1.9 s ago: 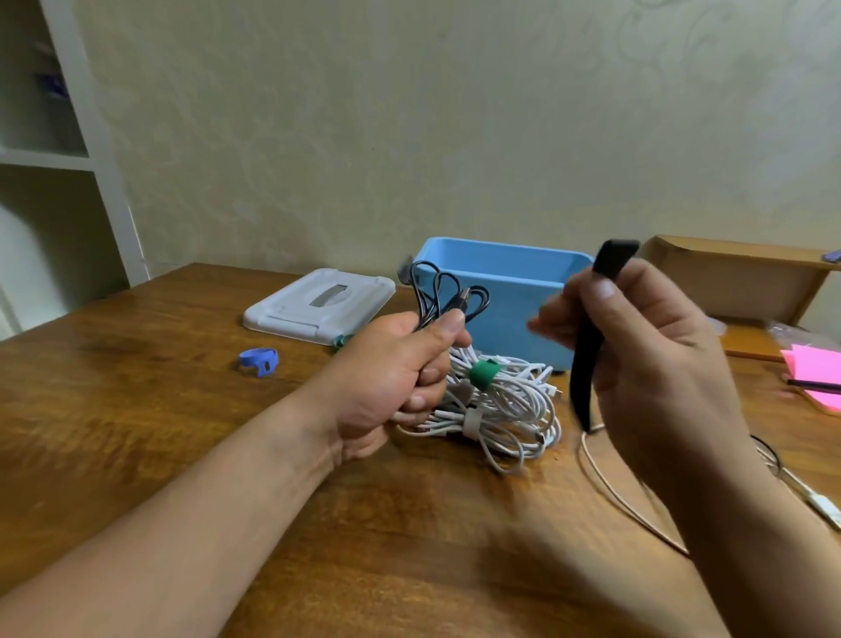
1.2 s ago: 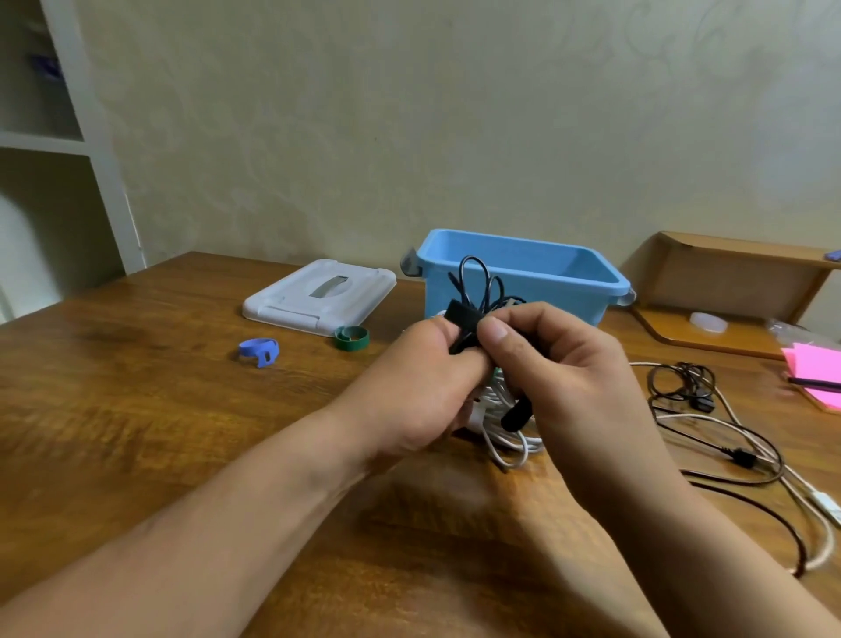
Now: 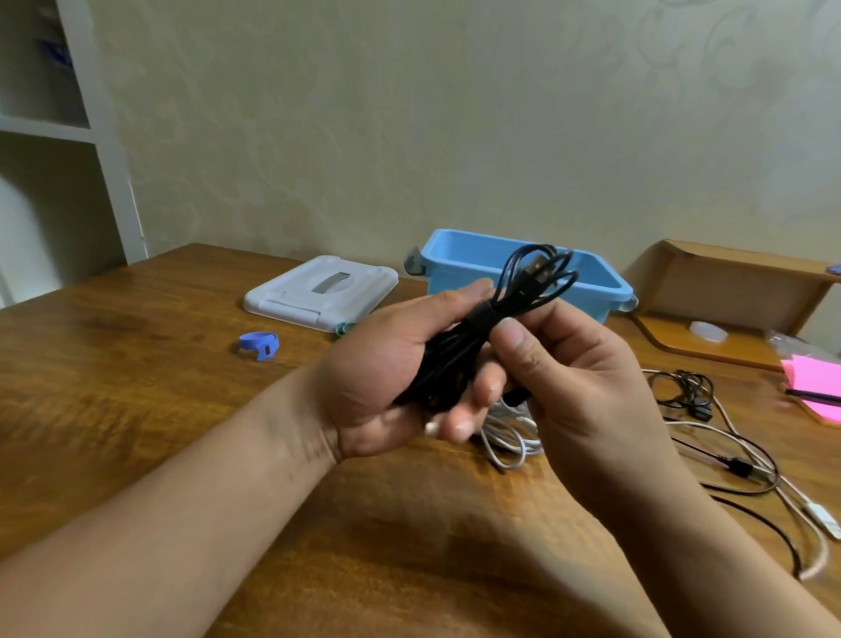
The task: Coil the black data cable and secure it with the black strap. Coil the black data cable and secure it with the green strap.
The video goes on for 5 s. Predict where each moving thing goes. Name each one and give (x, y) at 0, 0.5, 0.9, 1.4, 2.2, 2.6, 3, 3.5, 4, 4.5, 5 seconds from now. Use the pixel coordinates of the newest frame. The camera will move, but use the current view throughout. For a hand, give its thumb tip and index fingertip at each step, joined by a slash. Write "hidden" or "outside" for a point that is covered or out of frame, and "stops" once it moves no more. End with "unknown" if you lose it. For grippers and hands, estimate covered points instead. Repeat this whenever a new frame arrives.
black data cable: hidden hidden hidden hidden hidden hidden (608, 320) (477, 346) (518, 377) (707, 418) (707, 418)
black strap: (488, 317) (511, 298) (505, 291) (501, 298) (497, 301) (502, 311) (599, 272) hidden hidden hidden hidden
left hand: (490, 284)/(546, 327) (494, 329)/(495, 293) (500, 312)/(513, 308) (484, 289)/(513, 323) (483, 284)/(507, 316) (492, 291)/(529, 381) (426, 263)/(430, 305) (468, 333)/(492, 286) (491, 374)/(480, 334) (495, 364)/(484, 307) (597, 388)/(594, 370)
right hand: (500, 331)/(481, 334) (529, 318)/(512, 331) (530, 319)/(515, 322) (518, 321)/(499, 290) (517, 323)/(517, 323) (502, 328)/(482, 336) (583, 286)/(571, 285) (464, 354)/(476, 295) (478, 413)/(493, 337) (762, 335)/(733, 356) (733, 459)/(730, 442)

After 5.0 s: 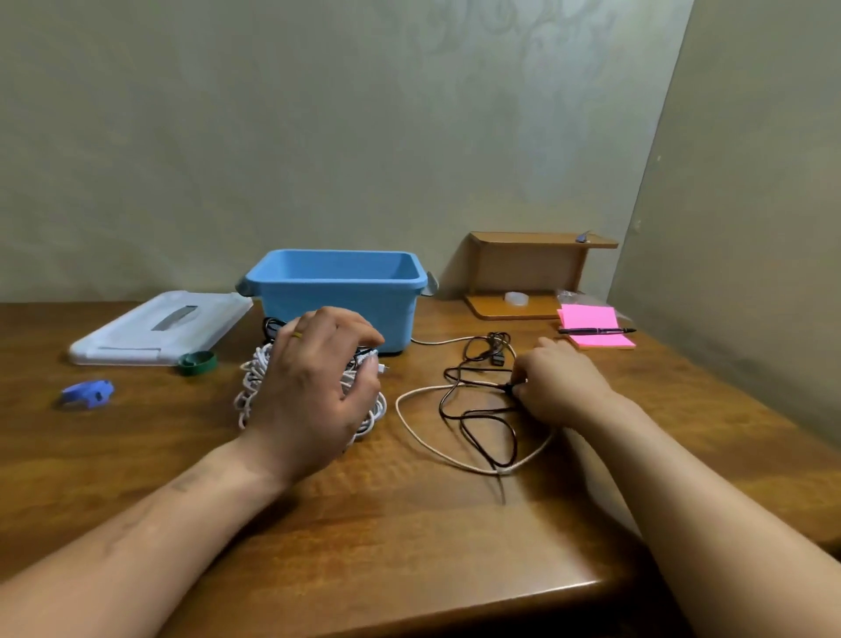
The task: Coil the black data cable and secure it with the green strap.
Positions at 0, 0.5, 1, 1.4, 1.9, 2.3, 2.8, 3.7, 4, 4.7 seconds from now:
black data cable: (484, 392) (420, 336) (290, 320) (266, 318) (280, 312) (241, 305) (323, 313) (296, 267) (278, 289) (233, 289)
left hand: (372, 357)/(374, 345) (405, 308)/(393, 281) (337, 271)/(347, 284) (318, 280)/(313, 285) (319, 268)/(355, 273) (261, 247)/(290, 259) (392, 332)/(395, 323) (298, 259)/(296, 304) (346, 277)/(324, 305) (269, 251)/(295, 281)
right hand: (511, 388)/(512, 376) (436, 249)/(438, 257) (430, 277)/(425, 289) (367, 335)/(375, 334) (351, 323)/(362, 339) (371, 358)/(372, 354) (375, 317)/(397, 307) (401, 310)/(397, 313) (370, 321)/(377, 324) (382, 322)/(385, 326)

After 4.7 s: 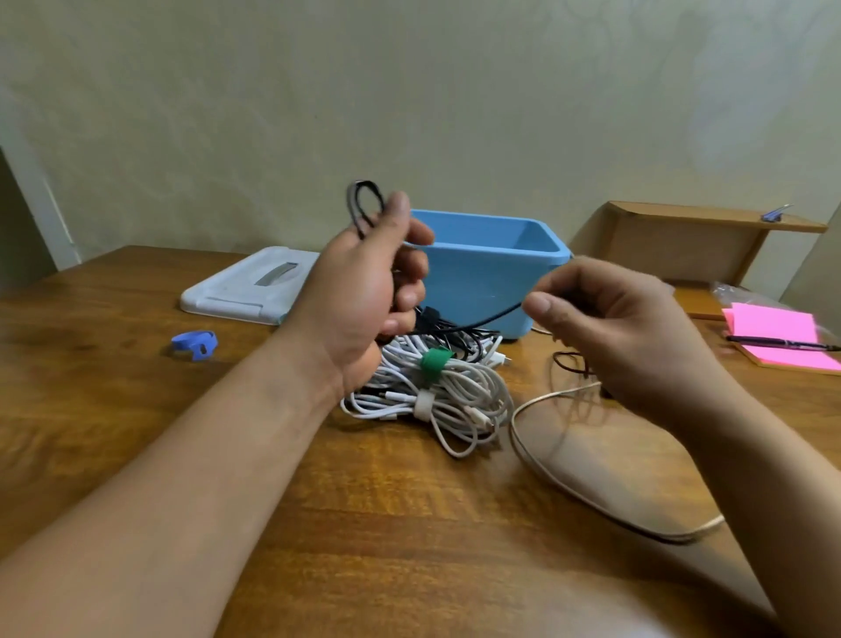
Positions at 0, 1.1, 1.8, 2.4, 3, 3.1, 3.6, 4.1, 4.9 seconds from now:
black data cable: (378, 237) (453, 261) (336, 246) (506, 296) (346, 233) (351, 239) (504, 292) (512, 303) (402, 247)
left hand: (397, 199)/(423, 240) (496, 240)/(489, 308) (341, 188)/(359, 222) (549, 305)/(550, 318) (359, 164)/(362, 224) (373, 175)/(370, 227) (541, 298)/(528, 341) (568, 330)/(568, 294) (440, 225)/(457, 253)
right hand: (531, 305)/(532, 310) (523, 294)/(526, 311) (512, 335)/(510, 338) (568, 252)/(544, 272) (513, 346)/(513, 349) (543, 308)/(544, 329) (572, 261)/(567, 289) (553, 280)/(545, 278) (547, 327)/(546, 329)

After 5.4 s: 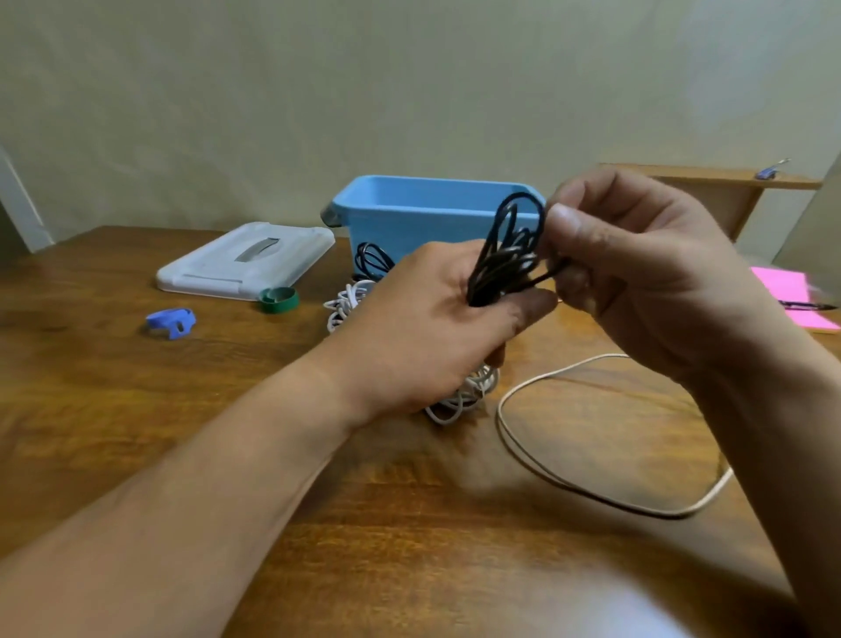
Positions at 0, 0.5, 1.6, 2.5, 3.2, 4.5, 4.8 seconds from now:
black data cable: (499, 263) (519, 318) (389, 232) (107, 201) (336, 175) (410, 224) (405, 218)
green strap: (277, 300) (277, 300) (277, 300) hidden (381, 244) (402, 235) (391, 226)
left hand: (537, 302)/(524, 315) (582, 320)/(573, 367) (388, 267)/(378, 321) (120, 197)/(138, 248) (367, 199)/(384, 212) (403, 241)/(409, 287) (382, 223)/(398, 266)
right hand: (567, 230)/(563, 224) (513, 229)/(490, 249) (347, 30)/(338, 154) (286, 305)/(283, 291) (387, 221)/(372, 225) (417, 244)/(411, 246) (417, 236)/(436, 231)

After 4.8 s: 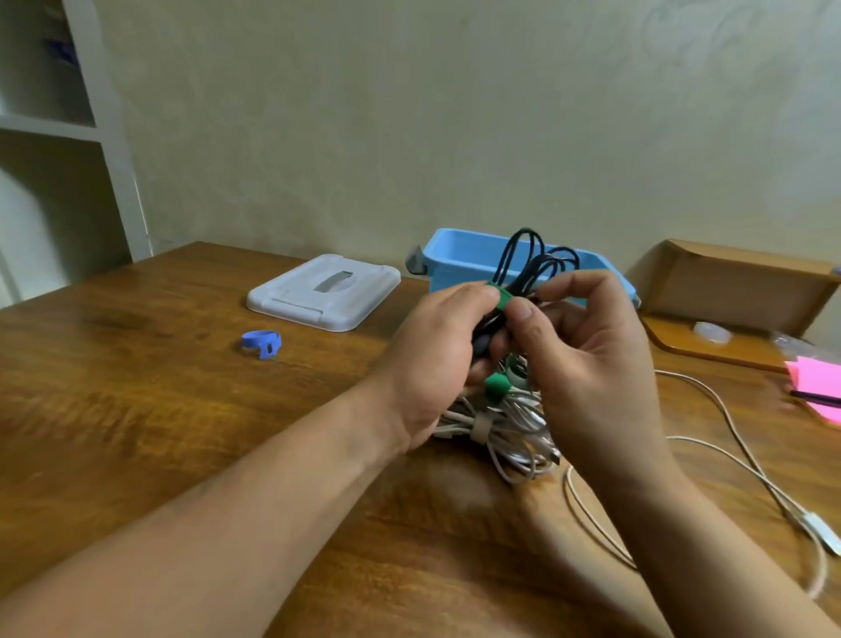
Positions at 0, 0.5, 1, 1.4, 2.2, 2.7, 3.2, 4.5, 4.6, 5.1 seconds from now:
black data cable: (513, 289) (512, 299) (505, 293) (539, 285) (532, 282) (538, 280) (541, 301) (551, 296) (557, 304) (538, 310)
green strap: (501, 296) (500, 308) (498, 308) (530, 294) (519, 291) (530, 289) (532, 310) (534, 296) (542, 302) (527, 301)
left hand: (488, 290)/(503, 332) (478, 289)/(546, 287) (510, 300)/(547, 333) (521, 333)/(522, 280) (494, 298)/(510, 307) (503, 286)/(515, 303) (512, 295)/(505, 321) (512, 299)/(513, 297) (528, 331)/(526, 304) (523, 306)/(523, 300)
right hand: (521, 306)/(539, 304) (510, 330)/(490, 297) (521, 323)/(516, 324) (534, 303)/(545, 333) (533, 305)/(519, 308) (528, 316)/(518, 295) (522, 324)/(503, 308) (532, 300)/(511, 298) (544, 298)/(521, 298) (555, 286)/(544, 290)

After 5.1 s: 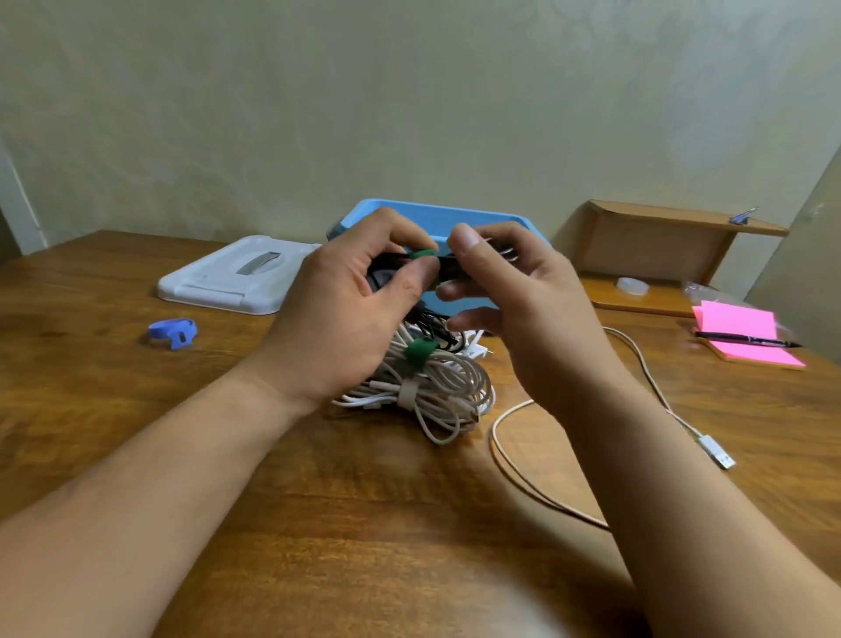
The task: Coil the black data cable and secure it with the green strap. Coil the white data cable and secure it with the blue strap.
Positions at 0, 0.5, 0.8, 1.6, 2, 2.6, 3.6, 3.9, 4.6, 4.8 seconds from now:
black data cable: (440, 267) (461, 249) (410, 288) (414, 305) (454, 310) stops
green strap: (423, 257) (476, 251) (427, 290) hidden hidden hidden hidden hidden hidden hidden
white data cable: (664, 408) (664, 408) (664, 408) (664, 408) (664, 408) (750, 464) (443, 266) (466, 236) (480, 200) (468, 188)
left hand: (430, 265)/(431, 260) (364, 223)/(374, 201) (397, 272)/(408, 226) (407, 295)/(408, 249) (402, 274)/(392, 239) (655, 416)/(639, 363) (338, 164)/(344, 183) (476, 221)/(492, 228) (446, 208)/(429, 244) (453, 224)/(436, 253)
right hand: (460, 243)/(453, 249) (498, 251)/(489, 232) (446, 291)/(432, 268) (412, 312)/(415, 281) (478, 266)/(474, 277) (691, 385)/(700, 387) (505, 285)/(507, 302) (475, 274)/(468, 282) (531, 225)/(513, 235) (507, 229)/(502, 233)

